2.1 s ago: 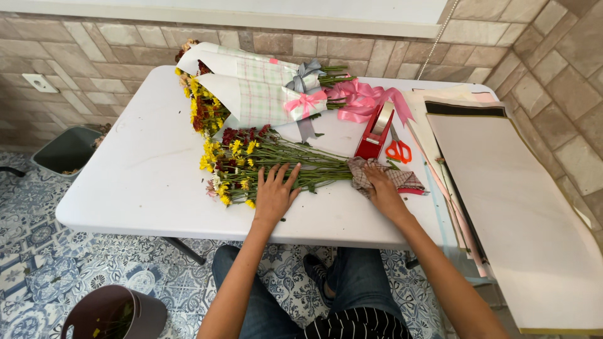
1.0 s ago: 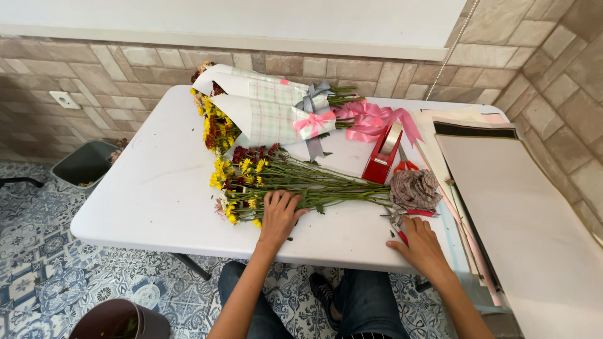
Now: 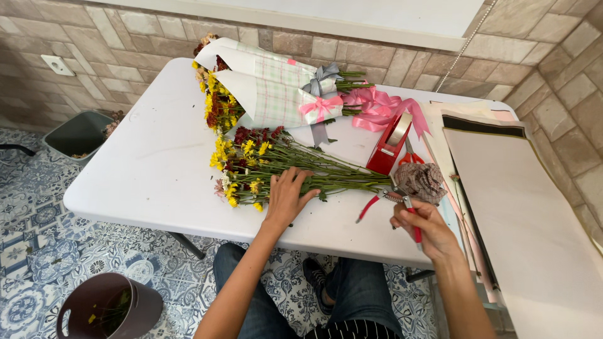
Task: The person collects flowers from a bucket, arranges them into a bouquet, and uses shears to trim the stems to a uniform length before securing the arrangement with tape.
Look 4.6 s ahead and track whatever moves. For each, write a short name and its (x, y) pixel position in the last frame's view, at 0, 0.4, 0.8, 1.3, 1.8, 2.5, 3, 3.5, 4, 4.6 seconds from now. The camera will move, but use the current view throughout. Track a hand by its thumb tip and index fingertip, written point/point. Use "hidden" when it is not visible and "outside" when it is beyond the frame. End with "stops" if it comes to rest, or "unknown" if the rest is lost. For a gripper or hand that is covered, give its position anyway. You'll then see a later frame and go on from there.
red-handled pruning shears: (396, 202) (380, 201) (367, 199) (361, 209) (372, 205) (375, 214) (373, 207) (353, 194) (345, 193) (363, 195)
left hand: (318, 190)/(311, 176) (313, 181)/(304, 175) (311, 178)/(307, 173) (312, 179)/(308, 173) (316, 196)/(320, 183) (324, 183)/(328, 182) (330, 175)/(330, 173) (332, 166)/(331, 162) (333, 166)/(332, 164) (314, 157)/(319, 151)
right hand: (401, 215)/(399, 203) (374, 211)/(369, 183) (377, 201)/(364, 172) (375, 199)/(349, 191) (375, 196)/(357, 196) (360, 215)/(359, 204) (359, 214)/(373, 189) (345, 205)/(363, 187) (340, 201)/(354, 191) (358, 199)/(369, 192)

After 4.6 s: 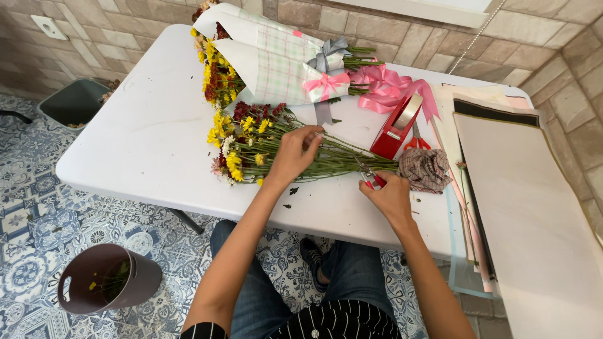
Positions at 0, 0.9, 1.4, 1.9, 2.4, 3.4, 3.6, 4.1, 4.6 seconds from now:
red-handled pruning shears: (370, 178) (344, 177) (340, 172) (335, 166) (363, 170) (372, 181) (366, 184) (356, 192) (355, 189)
left hand: (319, 136)/(324, 130) (320, 154)/(315, 157) (318, 146)/(324, 135) (315, 143)/(320, 136) (304, 133)/(310, 132) (326, 127)/(321, 135) (323, 158)/(319, 163) (320, 157)/(311, 182) (322, 158)/(322, 160)
right hand: (361, 182)/(374, 176) (337, 186)/(354, 168) (334, 183)/(349, 165) (330, 174)/(343, 160) (348, 168)/(362, 159) (356, 179)/(366, 166) (352, 185)/(364, 171) (345, 199)/(355, 184) (347, 199)/(357, 182)

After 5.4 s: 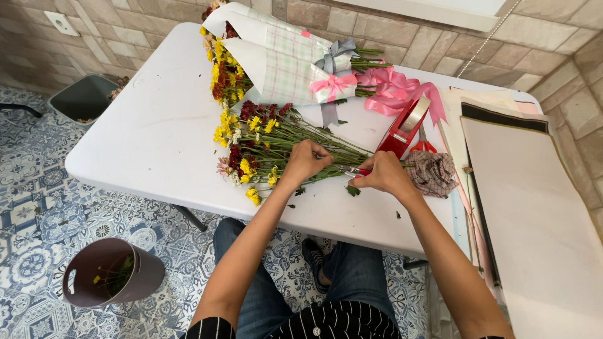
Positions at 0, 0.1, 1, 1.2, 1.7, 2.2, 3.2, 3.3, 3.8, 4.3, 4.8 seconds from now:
red-handled pruning shears: (359, 172) (359, 173) (376, 191) (365, 204) (355, 198) (353, 194) (385, 197) (397, 200) (408, 202) (356, 198) (346, 188)
left hand: (332, 156)/(331, 156) (332, 156)/(333, 155) (323, 177)/(313, 166) (325, 178)/(316, 165) (328, 162)/(320, 163) (330, 162)/(325, 164) (321, 148)/(322, 150) (328, 164)/(327, 161) (356, 186)/(358, 176) (321, 175)/(317, 171) (318, 167)/(317, 169)
right hand: (353, 185)/(360, 170) (352, 185)/(360, 170) (371, 188)/(359, 187) (362, 198)/(351, 198) (345, 194)/(342, 198) (342, 188)/(341, 200) (372, 205)/(388, 186) (385, 208)/(405, 191) (394, 206)/(416, 191) (348, 212)/(360, 185) (340, 196)/(353, 175)

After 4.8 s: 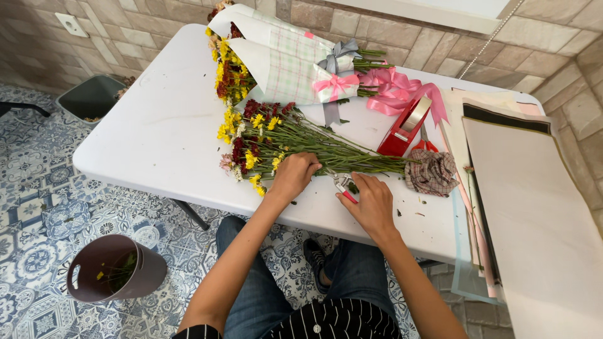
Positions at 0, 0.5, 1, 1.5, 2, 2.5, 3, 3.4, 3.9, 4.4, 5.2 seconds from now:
red-handled pruning shears: (346, 186) (341, 186) (349, 189) (348, 189) (355, 183) (354, 176) (353, 179) (353, 176) (354, 176) (352, 166) (454, 164)
left hand: (318, 165)/(316, 167) (318, 166)/(316, 167) (312, 169)/(309, 167) (313, 160)/(308, 160) (318, 148)/(318, 151) (324, 147)/(319, 148) (323, 148)/(320, 150) (323, 149)/(319, 152) (322, 151)/(318, 155) (320, 151)/(318, 154) (317, 160)/(316, 162)
right hand: (339, 194)/(353, 174) (338, 194)/(346, 178) (345, 198)/(358, 180) (342, 198)/(354, 177) (346, 195)/(358, 171) (343, 185)/(354, 169) (342, 174)/(345, 172) (340, 169)/(345, 167) (338, 168)/(344, 170) (340, 171)/(347, 163) (438, 164)/(461, 158)

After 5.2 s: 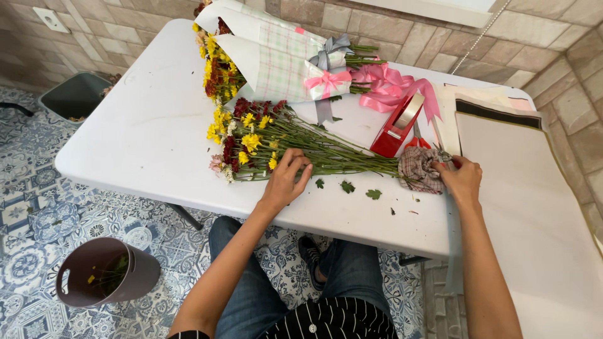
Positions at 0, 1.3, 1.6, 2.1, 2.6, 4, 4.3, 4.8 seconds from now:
sprig of yellow flowers: hidden (333, 131) (336, 134) (336, 141) (335, 149) (334, 151) (334, 152) (322, 149)
left hand: (310, 164)/(309, 166) (324, 176)/(325, 175) (340, 153)/(336, 132) (339, 164)/(333, 139) (340, 169)/(323, 152) (331, 170)/(337, 157) (332, 171)/(336, 160) (321, 164)/(325, 152)
right hand: (433, 164)/(455, 158) (375, 167)/(374, 166) (361, 190)/(359, 185) (340, 192)/(340, 183) (324, 199)/(329, 179) (329, 197)/(332, 182) (329, 197)/(331, 183) (378, 174)/(383, 162)

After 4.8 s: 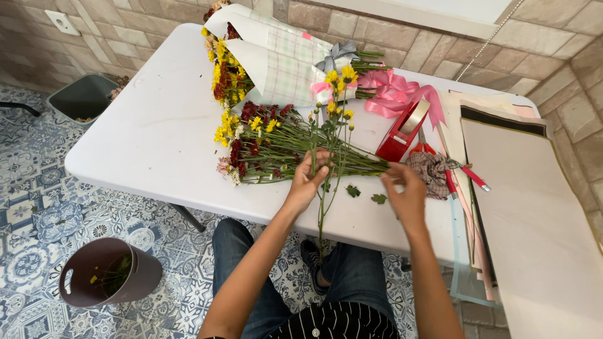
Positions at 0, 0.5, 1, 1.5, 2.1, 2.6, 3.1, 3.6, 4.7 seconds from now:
red-handled pruning shears: (459, 172) (454, 176) (457, 178) (432, 173) (350, 192) (349, 190) (357, 185) (352, 184) (350, 185)
right hand: (383, 176)/(388, 165) (430, 190)/(446, 166) (450, 200)/(459, 164) (416, 197)/(443, 168) (343, 210)/(360, 182) (343, 210)/(358, 183) (348, 205)/(367, 177) (345, 203)/(364, 176) (341, 206)/(363, 171)

